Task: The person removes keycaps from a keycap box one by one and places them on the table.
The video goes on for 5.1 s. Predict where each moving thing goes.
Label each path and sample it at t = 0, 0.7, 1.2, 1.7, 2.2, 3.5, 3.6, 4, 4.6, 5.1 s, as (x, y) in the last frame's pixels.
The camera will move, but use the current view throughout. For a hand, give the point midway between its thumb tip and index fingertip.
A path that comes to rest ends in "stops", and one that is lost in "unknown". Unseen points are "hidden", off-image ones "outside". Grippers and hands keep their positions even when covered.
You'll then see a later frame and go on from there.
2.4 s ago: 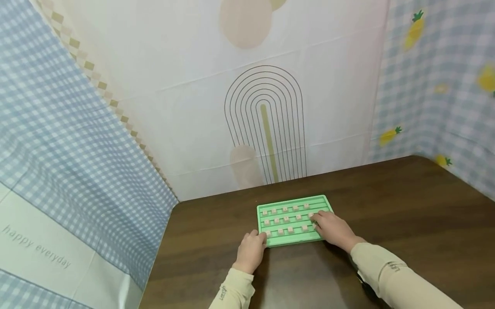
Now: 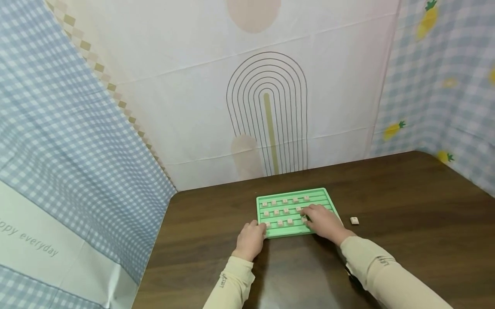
pale pink keycap: (304, 220) (310, 215) (363, 213) (362, 219) hidden (363, 220) stops
pale pink keycap: (290, 221) (290, 221) (290, 221) (290, 221) (290, 221) (289, 222) (290, 221) (301, 212) (371, 213) (371, 217)
right hand: (303, 219) (311, 216) (361, 215) (361, 220) (345, 210) (289, 221) (289, 220) (301, 212) (369, 213) (370, 217)

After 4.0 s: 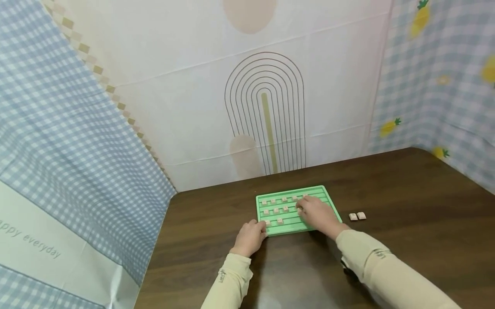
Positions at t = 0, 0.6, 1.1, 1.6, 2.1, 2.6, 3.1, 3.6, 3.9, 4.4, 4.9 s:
pale pink keycap: (299, 209) (369, 209) (369, 213) stops
pale pink keycap: (280, 221) (280, 221) (280, 221) (280, 221) (280, 221) (279, 220) (279, 220) (328, 200) (372, 204) (377, 211) (377, 212)
right hand: (300, 210) (367, 209) (368, 213) (344, 205) (287, 217) (280, 221) (280, 221) (328, 201) (369, 204) (375, 212) (365, 202)

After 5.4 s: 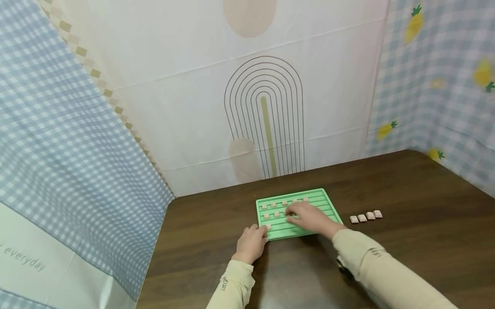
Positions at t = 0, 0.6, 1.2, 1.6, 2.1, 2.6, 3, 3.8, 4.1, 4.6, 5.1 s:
pale pink keycap: (268, 227) (268, 226) (269, 226) (295, 215) (375, 199) (385, 211) stops
right hand: (288, 218) (269, 226) (270, 225) (295, 216) (372, 200) (383, 212) (384, 212) (340, 197) (311, 205) (309, 208) (314, 206)

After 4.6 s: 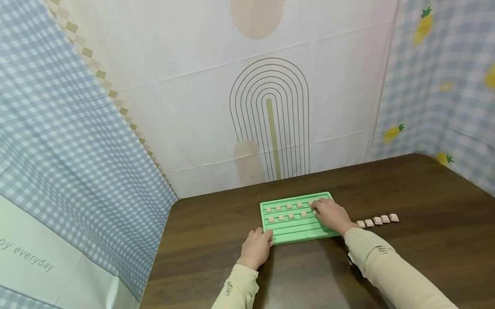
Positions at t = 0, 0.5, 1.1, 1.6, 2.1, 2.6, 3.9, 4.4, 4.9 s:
pale pink keycap: (315, 212) (321, 210) (365, 229) (367, 234) hidden hidden hidden (369, 233) (369, 233)
pale pink keycap: (303, 214) (303, 214) (303, 214) (303, 214) (303, 214) (303, 214) (313, 208) (370, 217) (378, 231)
right hand: (314, 212) (320, 210) (362, 226) (365, 231) (353, 223) (310, 214) (311, 210) (367, 218) (375, 231)

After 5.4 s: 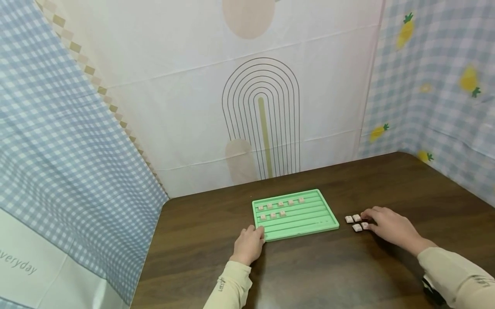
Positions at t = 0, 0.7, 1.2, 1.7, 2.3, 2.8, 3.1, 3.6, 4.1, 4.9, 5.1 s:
pale pink keycap: (282, 214) (282, 214) (282, 214) (283, 213) (294, 211) (344, 207) (372, 219) stops
right hand: (364, 223) (315, 202) (281, 211) (281, 213) (294, 212) (344, 208) (370, 219) (370, 224) (366, 219) (284, 213) (276, 212)

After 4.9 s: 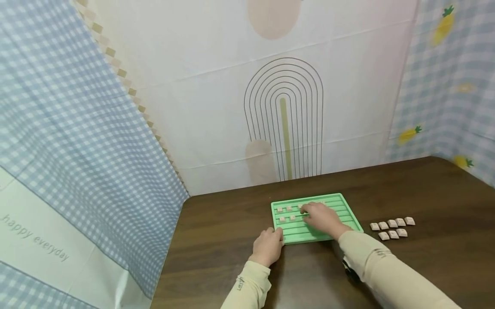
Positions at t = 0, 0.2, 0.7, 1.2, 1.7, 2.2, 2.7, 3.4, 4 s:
pale pink keycap: (292, 218) (292, 218) (292, 217) (293, 211) (347, 204) (408, 220) (409, 229) stops
right hand: (304, 216) (296, 215) (292, 216) (294, 210) (346, 206) (405, 221) (408, 231) (359, 210) (285, 214)

